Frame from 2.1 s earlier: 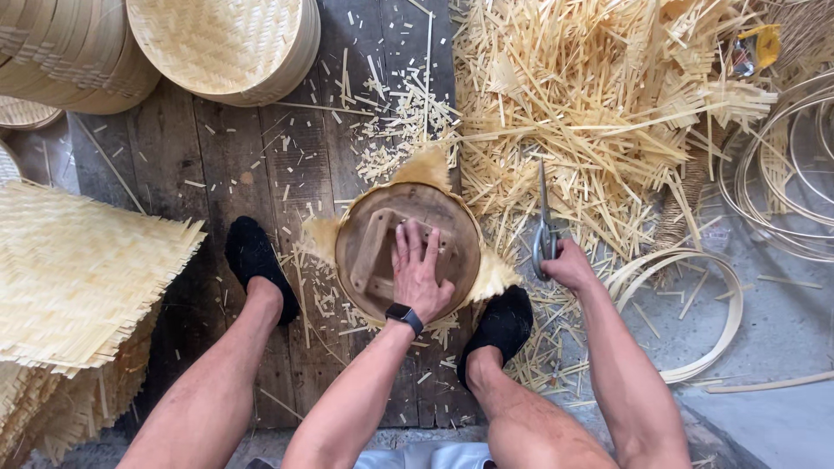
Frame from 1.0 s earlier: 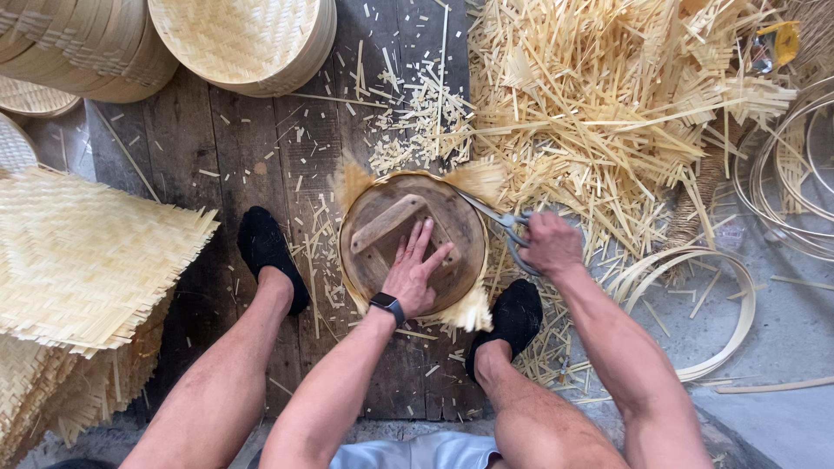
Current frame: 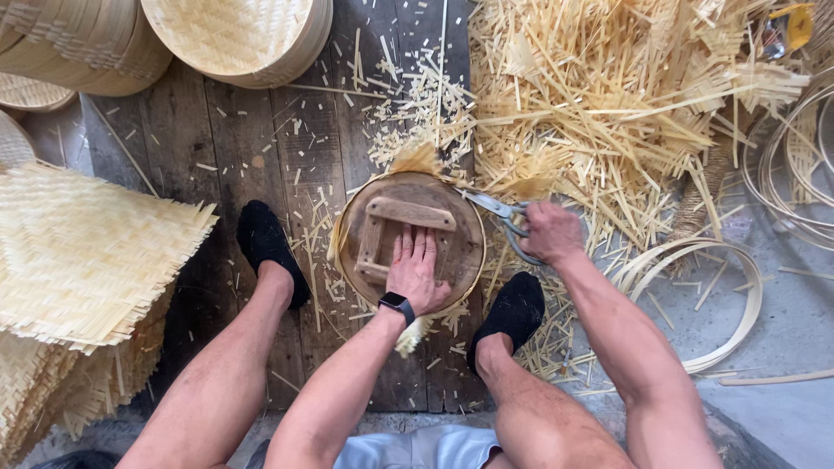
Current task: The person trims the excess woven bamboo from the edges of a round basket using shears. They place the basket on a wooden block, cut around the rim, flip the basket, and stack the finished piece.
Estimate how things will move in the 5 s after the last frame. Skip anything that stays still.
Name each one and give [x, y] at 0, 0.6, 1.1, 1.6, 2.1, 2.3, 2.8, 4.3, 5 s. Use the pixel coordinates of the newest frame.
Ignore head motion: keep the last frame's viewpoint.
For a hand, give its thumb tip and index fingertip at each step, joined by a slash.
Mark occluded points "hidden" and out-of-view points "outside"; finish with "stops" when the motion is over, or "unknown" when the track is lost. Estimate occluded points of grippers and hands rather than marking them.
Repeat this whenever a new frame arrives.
metal shears: [507, 215] [510, 221] [509, 223] [508, 220] [502, 222] [491, 209] [486, 207] stops
left hand: [447, 285]/[426, 229] [427, 302]/[435, 243] [406, 307]/[435, 256] [443, 270]/[410, 223] [448, 284]/[430, 225] [449, 283]/[433, 224] [437, 295]/[440, 234] [449, 290]/[425, 238] [426, 311]/[430, 254]
right hand: [518, 223]/[534, 221] [525, 229]/[545, 222] [512, 235]/[534, 220] [517, 232]/[537, 224] [524, 230]/[532, 225] [498, 227]/[522, 206] [495, 222]/[513, 197] [496, 231]/[518, 207] [506, 217]/[514, 209]

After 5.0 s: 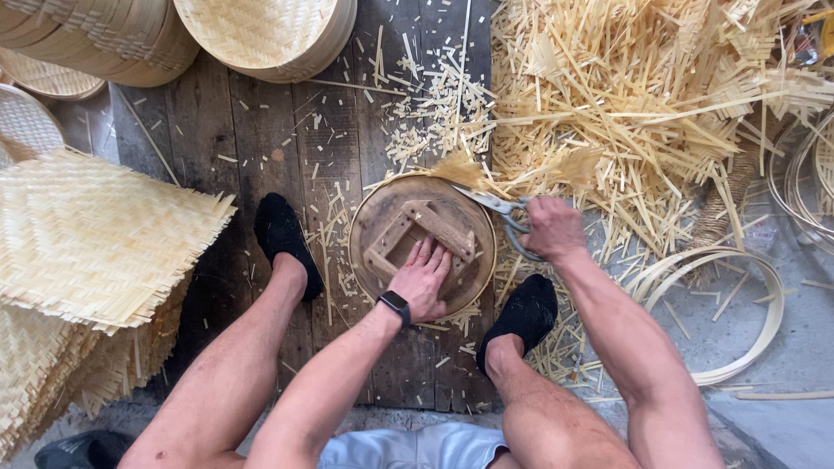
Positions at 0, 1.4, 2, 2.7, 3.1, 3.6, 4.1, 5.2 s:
metal shears: [504, 208] [485, 197] [485, 195] [605, 197] stops
round woven bamboo basket: [424, 246] [422, 249] [432, 252] [429, 246] [430, 248] [434, 241] [434, 246] [438, 221]
round wooden block: [424, 246] [418, 242] [433, 252] [431, 248] [432, 251] [434, 244] [435, 247] [439, 222]
left hand: [441, 305]/[447, 248] [485, 301]/[503, 287] [479, 268]/[448, 217] [455, 188]/[449, 168] [467, 184]/[459, 179] [386, 201]/[381, 199] [372, 235]/[364, 243] [407, 282]/[400, 277]
right hand: [525, 215]/[535, 207] [519, 224]/[535, 196] [507, 218]/[527, 188] [587, 233]/[628, 214] [494, 239]/[497, 238] [499, 255]/[503, 252] stops

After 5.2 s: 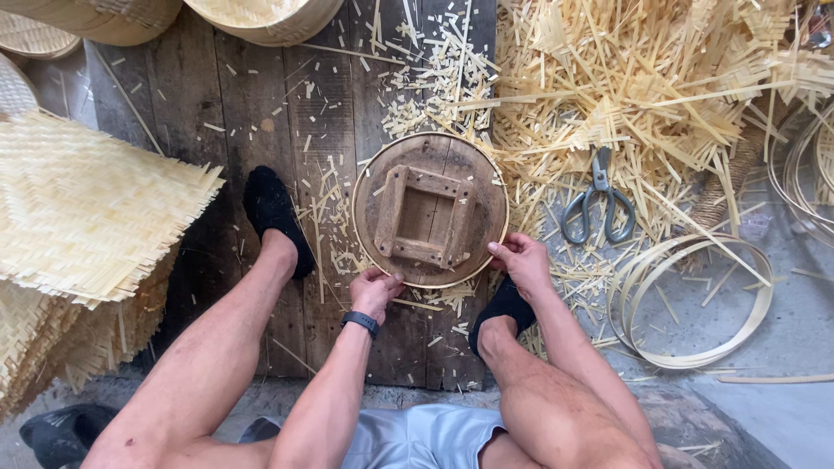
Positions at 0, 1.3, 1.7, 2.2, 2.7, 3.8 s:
round woven bamboo basket: [430, 210] [332, 135] [402, 182] [420, 163] outside outside
round wooden block: [430, 211] [453, 209] [444, 199] [434, 187] [423, 176] [423, 176]
left hand: [395, 272]/[388, 265] [213, 122]/[248, 141] [311, 140]/[326, 146] [487, 230]/[490, 202] [306, 48]/[328, 36] [222, 233]/[145, 156]
right hand: [491, 244]/[495, 237] [508, 210]/[465, 207] [497, 243]/[486, 245] [500, 249]/[500, 247] stops

